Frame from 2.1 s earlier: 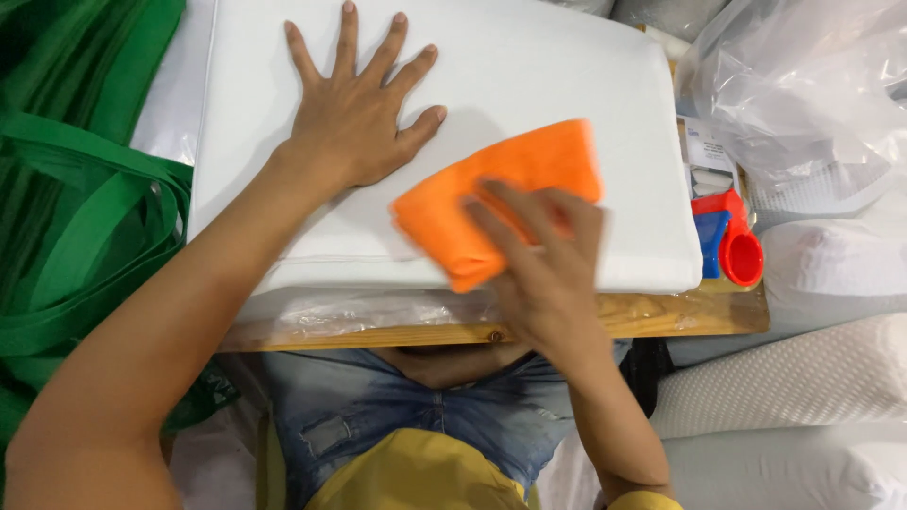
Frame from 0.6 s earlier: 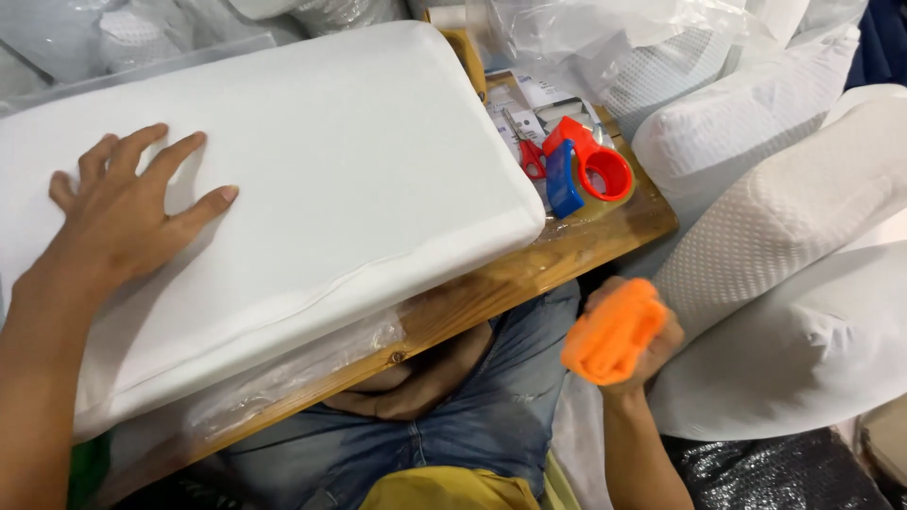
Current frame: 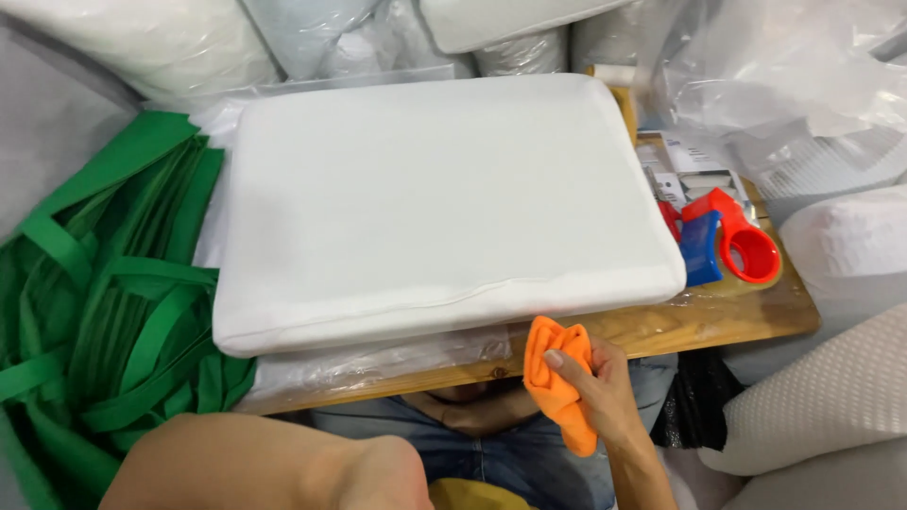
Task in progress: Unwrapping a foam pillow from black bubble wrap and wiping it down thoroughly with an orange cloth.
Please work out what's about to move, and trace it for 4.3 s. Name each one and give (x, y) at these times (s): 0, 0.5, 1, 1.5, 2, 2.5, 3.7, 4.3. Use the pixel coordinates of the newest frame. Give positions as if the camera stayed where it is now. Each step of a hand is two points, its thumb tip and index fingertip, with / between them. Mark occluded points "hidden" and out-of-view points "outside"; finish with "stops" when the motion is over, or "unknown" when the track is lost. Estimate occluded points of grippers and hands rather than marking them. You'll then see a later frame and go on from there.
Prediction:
white foam pillow: (442, 205) (442, 205) (426, 219) (404, 249) (450, 240) (454, 243) (461, 232) (450, 237)
orange cloth: (558, 382) (549, 406) (510, 389) (625, 303) (605, 222) (643, 77) (551, 195) (776, 277)
left hand: (465, 377)/(447, 380) (379, 193)/(391, 183) (338, 80)/(305, 106) (251, 221)/(195, 273) (346, 291)/(303, 322) (476, 109)/(445, 105) (489, 99)/(490, 74) (500, 102)/(500, 75)
right hand: (548, 353)/(571, 374) (563, 332)/(509, 396) (498, 338)/(490, 320) (602, 241)/(575, 231) (585, 162)/(567, 186) (654, 83)/(730, 38) (567, 201)/(558, 187) (761, 294)/(772, 320)

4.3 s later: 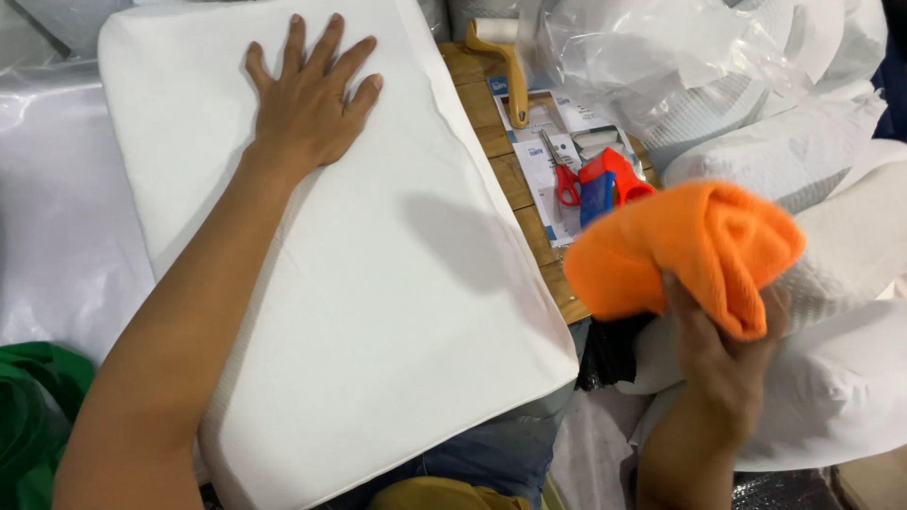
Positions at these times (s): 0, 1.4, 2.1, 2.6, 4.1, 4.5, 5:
white foam pillow: (347, 241) (348, 248) (343, 246) (317, 241) (337, 243) (347, 261) (367, 257)
orange cloth: (685, 252) (686, 444) (351, 142) (386, 476) hidden outside (585, 460)
left hand: (375, 77)/(369, 40) (374, 77)/(368, 43) (219, 87)/(243, 68) (210, 91)/(240, 74) (225, 84)/(230, 51) outside/(149, 17) unknown
right hand: (673, 271)/(685, 296) (735, 439)/(653, 400) (397, 167)/(344, 149) (413, 462)/(381, 409) unknown

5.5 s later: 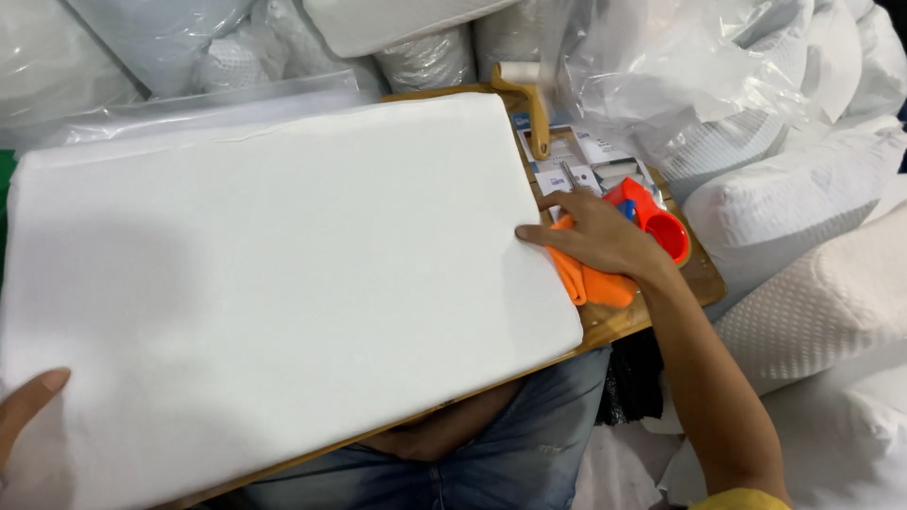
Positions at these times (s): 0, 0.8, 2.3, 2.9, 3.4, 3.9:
white foam pillow: (291, 290) (270, 291) (316, 280) (319, 257) (343, 263) (374, 251)
orange cloth: (584, 272) (291, 156) (516, 175) (516, 301) (610, 209) (537, 191)
left hand: (8, 353)/(26, 367) (280, 107)/(268, 156) (275, 104)/(258, 149) (268, 102)/(261, 153) (340, 89)/(324, 97) (481, 113)/(474, 101)
right hand: (520, 235)/(538, 212) (352, 168)/(279, 127) (568, 227)/(542, 187) (543, 322)/(540, 335) (652, 249)/(641, 208) (568, 219)/(566, 222)

